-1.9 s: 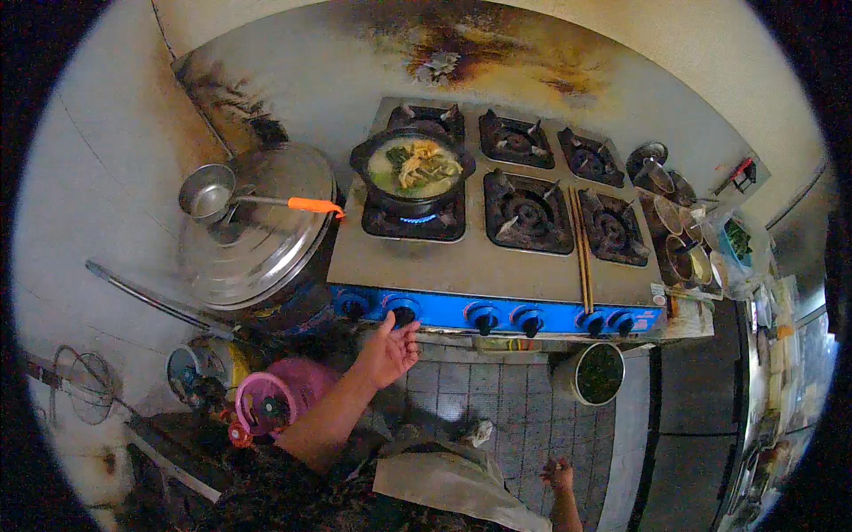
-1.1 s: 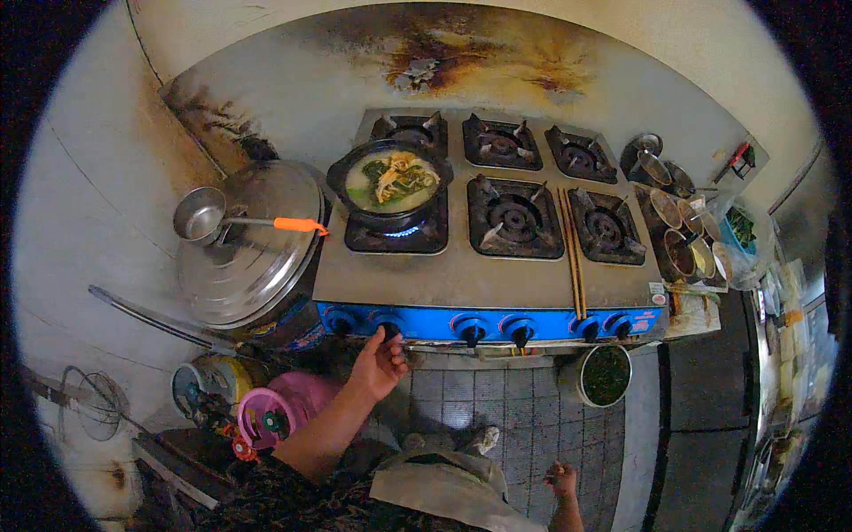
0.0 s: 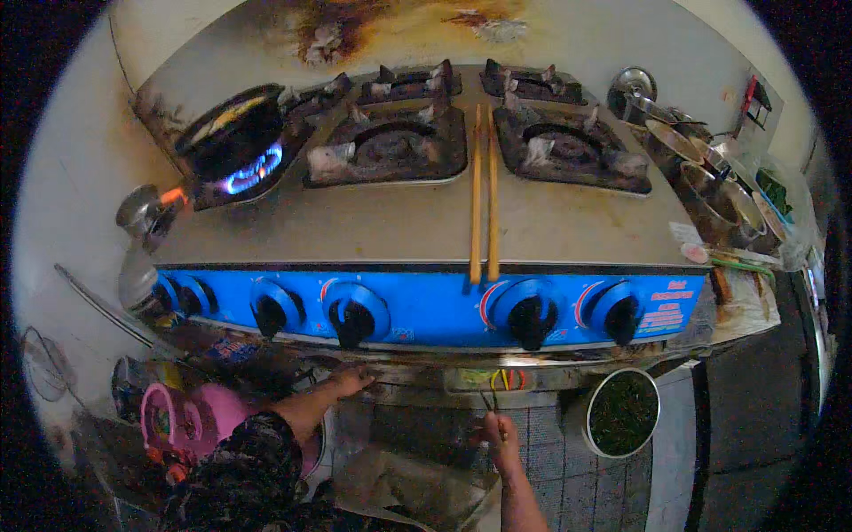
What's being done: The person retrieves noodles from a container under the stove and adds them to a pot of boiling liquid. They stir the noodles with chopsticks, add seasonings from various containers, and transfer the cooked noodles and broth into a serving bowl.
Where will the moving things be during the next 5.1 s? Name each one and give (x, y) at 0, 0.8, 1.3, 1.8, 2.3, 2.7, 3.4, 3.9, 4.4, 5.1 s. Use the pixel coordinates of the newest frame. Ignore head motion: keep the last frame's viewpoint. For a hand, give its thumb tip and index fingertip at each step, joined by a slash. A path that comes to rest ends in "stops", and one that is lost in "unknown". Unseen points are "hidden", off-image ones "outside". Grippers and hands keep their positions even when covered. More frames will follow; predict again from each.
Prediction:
pair of long wooden chopsticks: (494, 410) (456, 388) (457, 395) (449, 390) (452, 392) (451, 386) (454, 385) (455, 385) (453, 376) (456, 365)
handful of pale noodles: hidden (370, 328) (381, 326) (365, 312) (367, 311) (365, 313) (372, 316) (370, 321) (351, 334) (341, 334)
left hand: (371, 378)/(365, 369) (390, 358)/(379, 362) (378, 322)/(373, 321) (356, 283)/(355, 281) (360, 286)/(360, 282) (340, 254)/(343, 250) (364, 284)/(363, 278) (364, 288)/(365, 283) (310, 265)/(325, 260) (326, 257)/(345, 249)
right hand: (493, 418)/(485, 423) (462, 392)/(451, 398) (463, 405)/(454, 414) (452, 401)/(446, 410) (453, 400)/(446, 408) (452, 395)/(444, 401) (455, 395)/(449, 403) (460, 391)/(447, 397) (464, 379)/(452, 381) (473, 357)/(472, 356)

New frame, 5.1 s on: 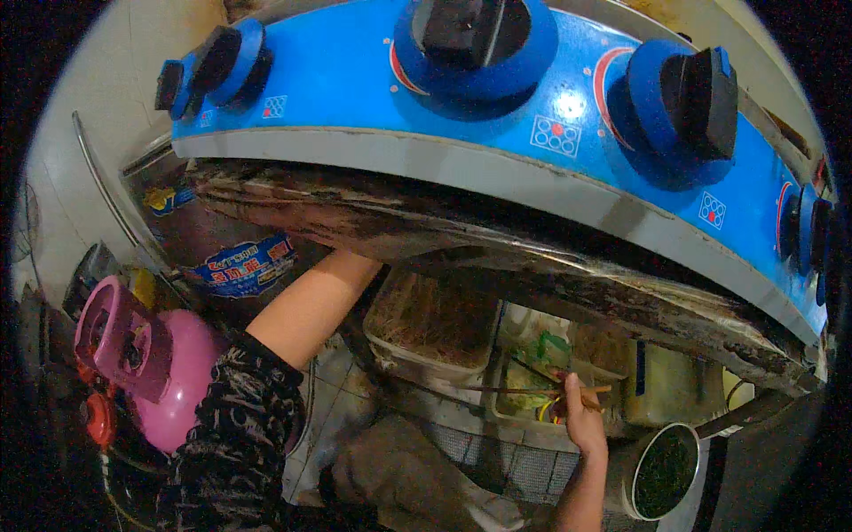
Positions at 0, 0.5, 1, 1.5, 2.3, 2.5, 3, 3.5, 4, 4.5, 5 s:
handful of pale noodles: (415, 301) (414, 307) (429, 297) (430, 286) (432, 298) (429, 301) (431, 308) (430, 311) (433, 309) (413, 276) (422, 291)
left hand: (428, 183)/(454, 185) (416, 180)/(444, 177) (389, 164)/(418, 161) (415, 209)/(432, 211) (412, 178)/(433, 179) (419, 179)/(442, 179) (427, 293)/(434, 301) (413, 200)/(433, 186) (445, 271)/(450, 259) (409, 235)/(417, 227) (395, 211)/(405, 203)
right hand: (570, 378)/(558, 378) (467, 288)/(470, 269) (478, 279)/(480, 271) (466, 282)/(468, 273) (469, 276)/(468, 277) (452, 262)/(446, 256) (512, 218)/(513, 212) (464, 299)/(464, 286) (484, 223)/(489, 204) (417, 344)/(429, 329) (457, 261)/(468, 246)

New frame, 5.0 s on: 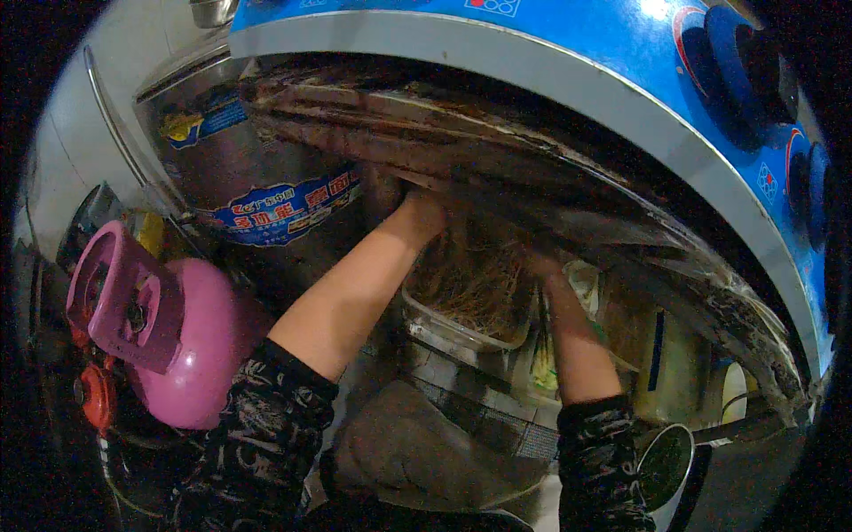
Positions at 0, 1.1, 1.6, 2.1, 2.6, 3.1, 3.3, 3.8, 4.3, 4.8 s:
pair of long wooden chopsticks: hidden hidden (543, 335) hidden hidden hidden hidden hidden (793, 113) hidden
handful of pale noodles: (469, 255) (469, 293) (476, 262) (483, 270) (489, 299) (516, 300) (514, 300) (502, 296) hidden hidden
left hand: (459, 166)/(468, 160) (496, 293)/(495, 295) (477, 213)/(483, 198) (484, 224)/(494, 233) (521, 257)/(526, 281) (540, 272)/(544, 243) (571, 281)/(579, 262) (558, 464)/(561, 452) unknown
right hand: (506, 229)/(514, 214) (506, 248)/(501, 233) (501, 270)/(501, 250) (514, 246)/(514, 231) (575, 251)/(573, 237) (552, 315)/(547, 310) (603, 329)/(595, 328) (569, 414)/(549, 407) unknown

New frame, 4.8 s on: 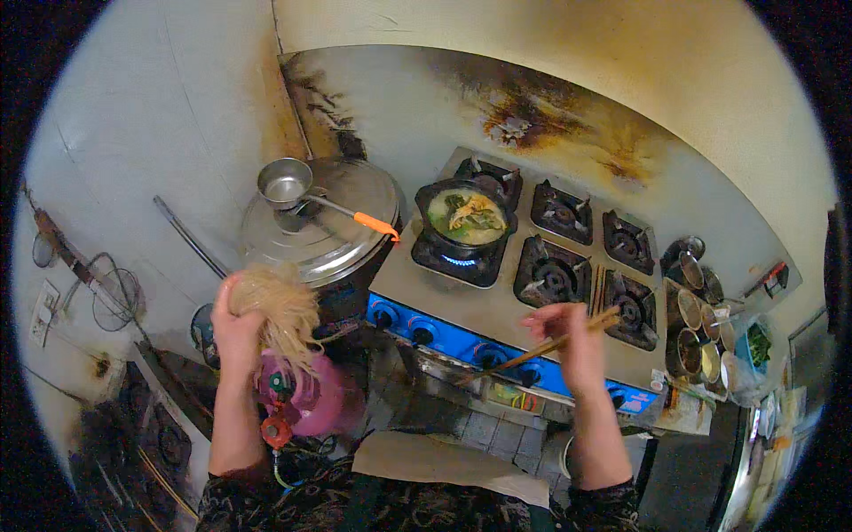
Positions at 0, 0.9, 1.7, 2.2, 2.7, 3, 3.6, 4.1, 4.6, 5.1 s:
pair of long wooden chopsticks: (543, 348) (527, 231) (527, 242) (539, 262) (562, 254) (563, 253) (561, 248) (494, 253) (494, 251) (497, 243)
handful of pale noodles: (277, 309) (309, 161) (406, 80) (441, 100) (459, 128) (453, 194) (465, 215) (460, 209) (458, 211) (458, 217)
clump of greens and tofu strips: (470, 214) (470, 213) (480, 211) (473, 226) (495, 218) (497, 212) (499, 201) (472, 212) stops
left hand: (261, 312)/(250, 275) (283, 156)/(294, 145) (393, 73)/(408, 71) (436, 96)/(444, 88) (457, 137)/(453, 116) (440, 218)/(459, 204) (463, 221)/(466, 205) (431, 179)/(431, 169) (350, 220)/(351, 211) (344, 247)/(345, 241)
right hand: (583, 299)/(535, 316) (550, 224)/(547, 214) (539, 239)/(537, 230) (576, 260)/(578, 258) (604, 258)/(608, 255) (602, 259)/(607, 256) (603, 258)/(605, 253) (500, 263)/(497, 251) (503, 259)/(499, 253) (508, 247)/(503, 240)

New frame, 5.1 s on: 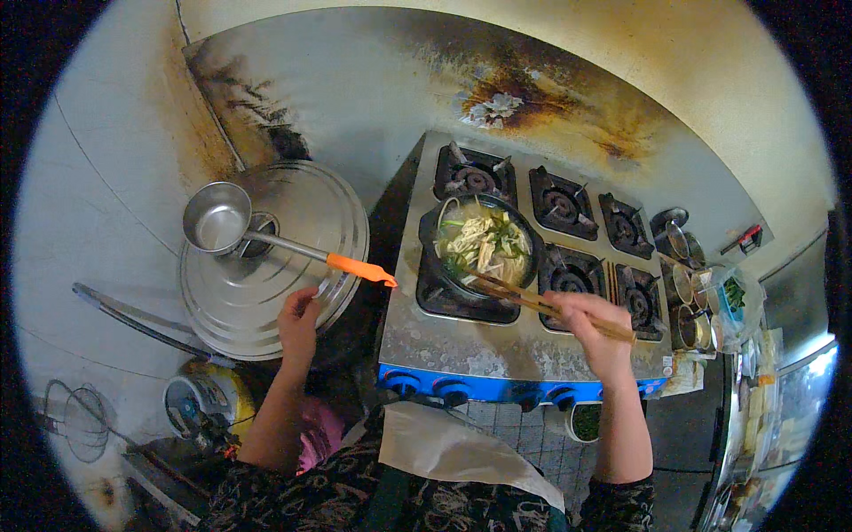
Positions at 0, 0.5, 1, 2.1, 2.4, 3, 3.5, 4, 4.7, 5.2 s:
pair of long wooden chopsticks: (552, 307) (557, 266) (562, 274) (610, 294) (595, 300) (608, 294) (616, 314) (642, 373) (648, 438) (642, 444)
left hand: (317, 302)/(315, 291) (317, 318)/(316, 308) (321, 323)/(322, 314) (324, 322)/(325, 312) (327, 321)/(328, 311) (324, 322)/(325, 313) (331, 326)/(333, 318) (403, 380)/(401, 376) (437, 378)/(443, 390) (433, 378)/(439, 389)
right hand: (568, 312)/(559, 302) (582, 267)/(574, 255) (576, 270)/(566, 261) (643, 288)/(636, 277) (620, 290)/(613, 280) (632, 285)/(625, 274) (654, 309)/(647, 294) (691, 395)/(690, 381) (678, 466)/(678, 453) (670, 470)/(671, 459)

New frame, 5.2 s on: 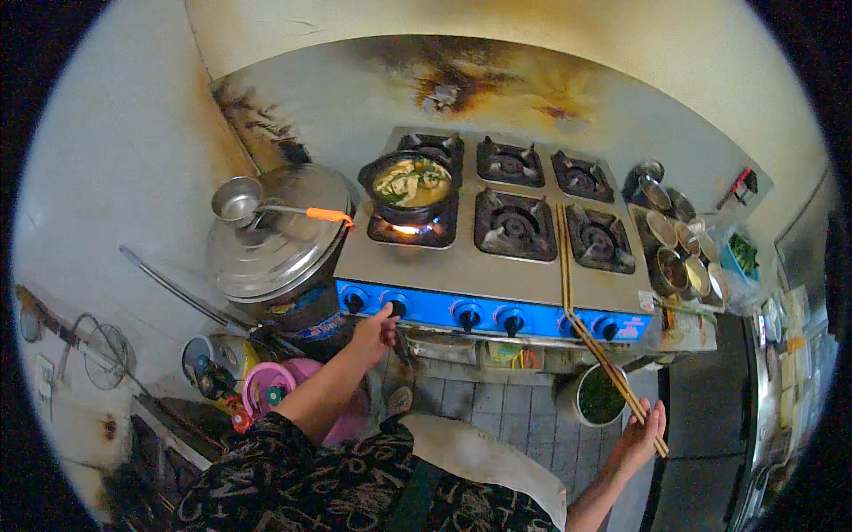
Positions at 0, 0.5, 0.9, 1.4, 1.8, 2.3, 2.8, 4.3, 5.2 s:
black and blue stove knob: (395, 306) (395, 286) stops
pair of long wooden chopsticks: (618, 382) (621, 433) (563, 494) (506, 485) (496, 466) (511, 469) (569, 468) (477, 204) (503, 203)
small white egg: hidden hidden hidden hidden hidden hidden (530, 395) (310, 216) (308, 218)
left hand: (388, 304)/(396, 318) (405, 344)/(408, 357) (472, 368)/(470, 368) (497, 323)/(495, 323) (490, 331)/(488, 331) (500, 326)/(500, 323) (527, 400)/(540, 395) (314, 220)/(311, 210) (311, 223)/(307, 213)
right hand: (659, 413)/(660, 402) (650, 467)/(650, 459) (581, 522)/(580, 519) (519, 510)/(516, 508) (509, 488)/(505, 488) (523, 493)/(519, 491) (582, 493)/(582, 493) (500, 199)/(510, 194) (531, 198)/(539, 198)

